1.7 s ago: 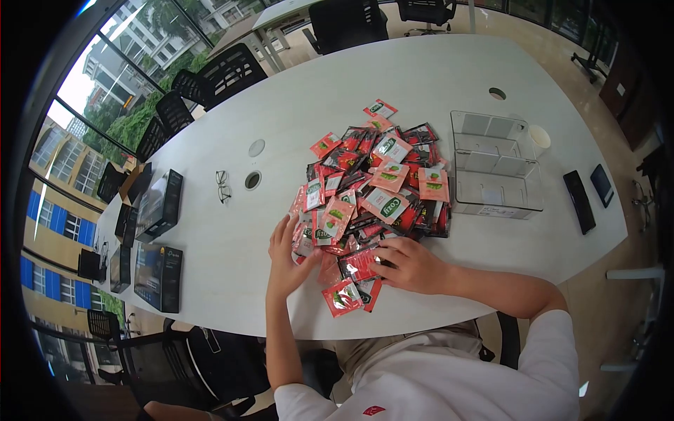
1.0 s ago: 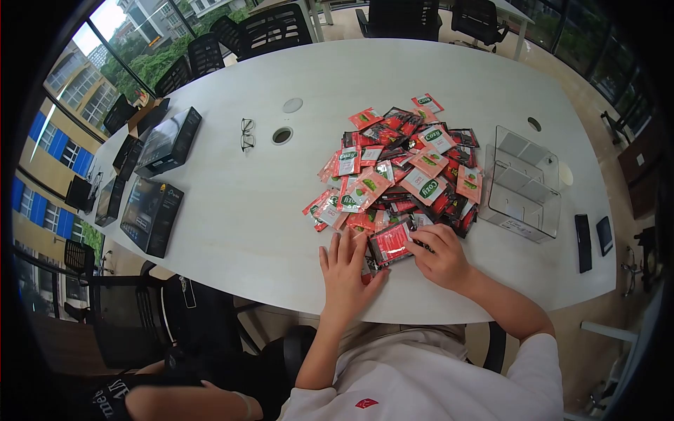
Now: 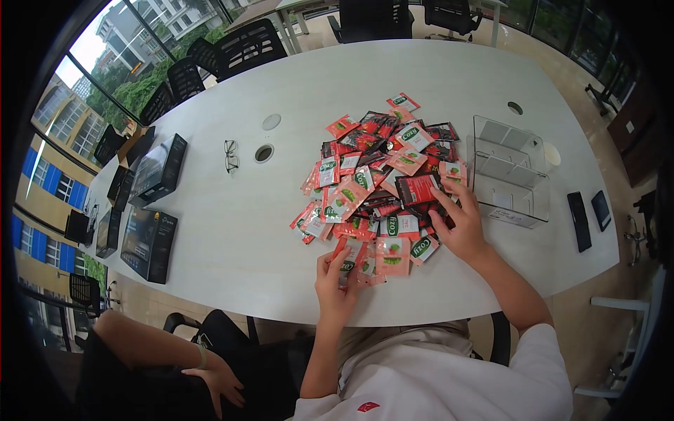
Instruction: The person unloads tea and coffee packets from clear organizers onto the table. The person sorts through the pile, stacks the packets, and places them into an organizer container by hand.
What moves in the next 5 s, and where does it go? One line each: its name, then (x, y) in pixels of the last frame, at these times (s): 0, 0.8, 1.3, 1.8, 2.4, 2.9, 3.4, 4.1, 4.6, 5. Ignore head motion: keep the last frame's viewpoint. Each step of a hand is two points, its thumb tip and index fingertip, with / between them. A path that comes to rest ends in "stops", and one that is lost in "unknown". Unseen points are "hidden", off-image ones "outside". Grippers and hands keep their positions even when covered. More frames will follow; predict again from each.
pink tea packet: hidden hidden hidden hidden hidden hidden (441, 111) (432, 78) stops
pile of tea and coffee packets: (381, 183) (388, 179) (390, 179) (390, 171) (380, 170) (378, 172) (384, 171) (394, 167) (368, 170) (378, 182)
left hand: (355, 270)/(347, 249) (369, 217)/(334, 164) (335, 168)/(320, 152) (353, 183)/(353, 169) (344, 181)/(350, 177) (336, 174)/(338, 161) (338, 175)/(340, 164) (333, 174)/(333, 163) (315, 165)/(319, 156) (319, 166)/(321, 158)
right hand: (433, 214)/(433, 191) (432, 228)/(429, 211) (388, 289)/(372, 267) (385, 228)/(370, 187) (394, 197)/(374, 160) (424, 141)/(422, 131) (446, 145)/(451, 105) (439, 113)/(449, 98) (378, 177)/(371, 154) (401, 146)/(411, 127)

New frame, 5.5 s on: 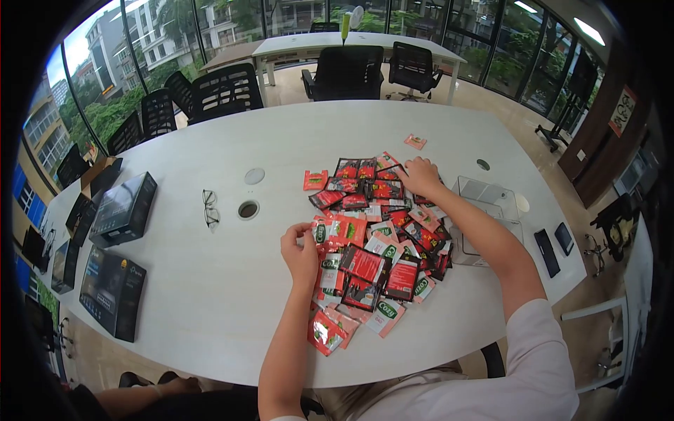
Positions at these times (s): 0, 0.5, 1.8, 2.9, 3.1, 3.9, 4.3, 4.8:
pile of tea and coffee packets: (376, 240) (362, 231) (364, 245) (367, 240) stops
left hand: (309, 233)/(310, 227) (323, 232)/(318, 223) (298, 227)/(297, 221) (308, 227)/(309, 222) stops
right hand: (399, 172)/(408, 170) (399, 159)/(405, 141) (308, 179)/(320, 173) (431, 291)/(427, 280) (431, 293)/(425, 286) (435, 277)/(427, 278) (436, 279)/(429, 280) (432, 285)/(425, 286)

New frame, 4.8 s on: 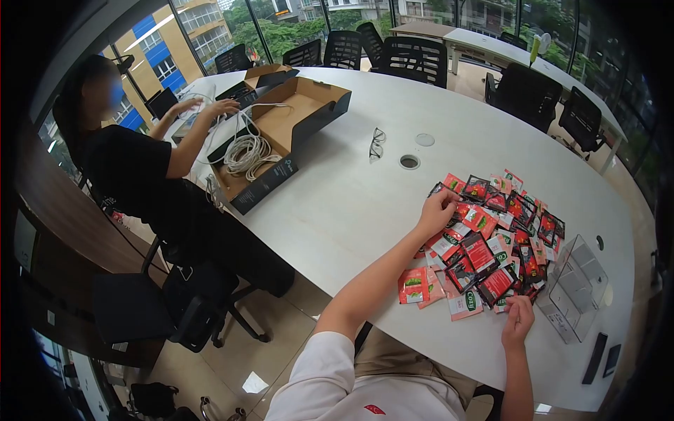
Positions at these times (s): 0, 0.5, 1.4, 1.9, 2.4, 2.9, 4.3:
clear plastic organizer bin: (564, 310) (564, 310) (564, 310) (564, 310) (564, 310) (572, 305) (479, 345)
left hand: (453, 203)/(456, 200) (449, 200)/(454, 198) (443, 198)/(448, 197) (453, 211)/(461, 208) (446, 208)/(455, 204) (467, 227)/(476, 224) (467, 227)/(472, 224)
right hand: (514, 303)/(508, 301) (478, 331)/(479, 323) (480, 336)/(478, 328) (497, 320)/(500, 312) (507, 313)/(509, 304) (540, 306)/(557, 291) (448, 377)/(441, 370)

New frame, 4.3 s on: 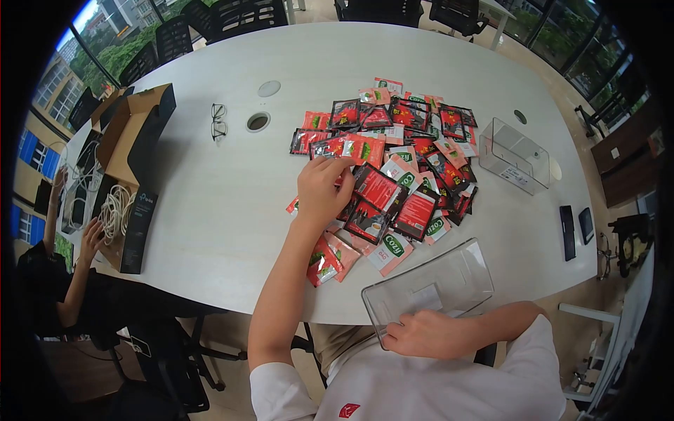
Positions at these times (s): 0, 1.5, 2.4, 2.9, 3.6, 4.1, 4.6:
clear plastic organizer bin: (429, 290) (407, 243) stops
stack of black and red coffee packets: hidden hidden (407, 186) (373, 185) (315, 169) (334, 172) (307, 168)
left hand: (345, 171)/(351, 164) (337, 174)/(344, 166) (331, 160)/(354, 157) (376, 193)/(366, 165) (311, 158)/(323, 140) (319, 159)/(341, 150) (303, 159)/(320, 143)
right hand: (412, 339)/(399, 338) (447, 166)/(452, 151) (441, 164)/(439, 162) (411, 181)/(401, 160) (404, 159)/(399, 154) (339, 144)/(335, 139) (366, 205)/(355, 169)

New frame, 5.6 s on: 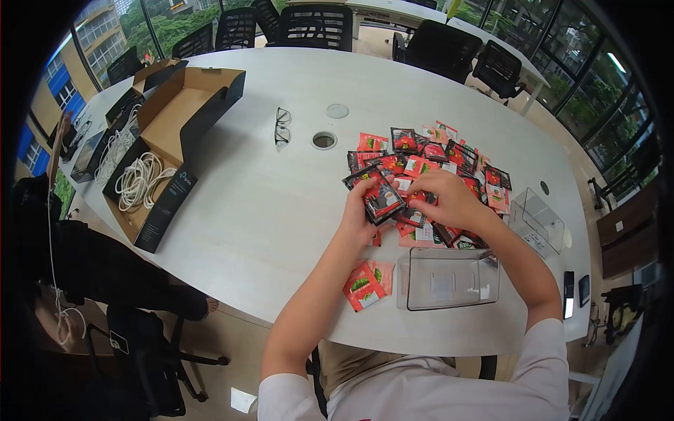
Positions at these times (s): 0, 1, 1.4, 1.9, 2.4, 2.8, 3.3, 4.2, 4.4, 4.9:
stack of black and red coffee packets: (377, 196) (388, 201) (375, 193) (370, 192) (379, 193) (387, 198) (390, 211) (394, 205) stops
left hand: (375, 176)/(388, 174) (386, 184)/(395, 184) (370, 181)/(386, 169) (377, 176)/(382, 174) (384, 178)/(388, 178) (389, 189)/(399, 187) (394, 197)/(403, 188) (368, 174)/(405, 178) (401, 192)/(402, 187) (407, 204)/(403, 186)
right hand: (417, 211)/(408, 191) (417, 205)/(405, 191) (434, 212)/(429, 191) (440, 200)/(430, 192) (403, 213)/(389, 202) (400, 235)/(389, 203) (404, 242)/(378, 180) (404, 241)/(388, 171) (405, 239)/(388, 169) (408, 238)/(388, 169)

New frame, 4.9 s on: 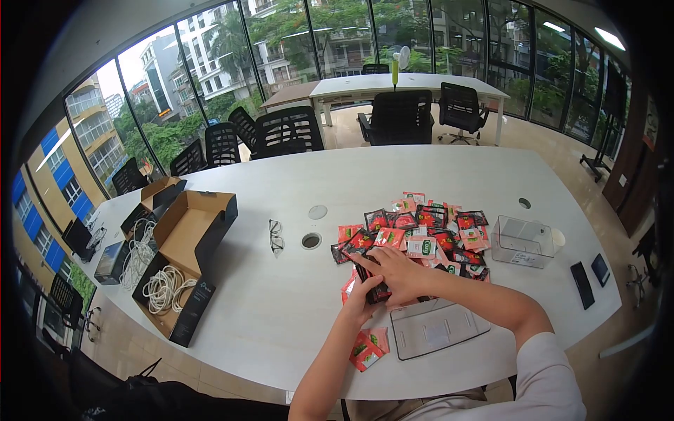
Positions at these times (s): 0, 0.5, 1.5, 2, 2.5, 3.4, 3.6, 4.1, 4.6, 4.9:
stack of black and red coffee packets: (372, 279) (377, 267) (425, 281) (411, 318) (404, 315) stops
black and red coffee packet: hidden hidden hidden (434, 279) (434, 279) (434, 279) (434, 279) (434, 273) (439, 309) (408, 316)
left hand: (379, 277)/(376, 263) (391, 280)/(381, 262) (408, 301)/(362, 243) (393, 283)/(372, 247) (391, 281)/(379, 252) (380, 279)/(383, 265) stops
right hand: (390, 303)/(353, 255) (393, 288)/(361, 248) (434, 289)/(422, 267) (420, 323)/(406, 310) (407, 327)/(390, 288) (431, 284)/(429, 251) (448, 265)/(443, 252) (453, 274)/(442, 264) (447, 307)/(446, 297) (412, 324)/(417, 317)

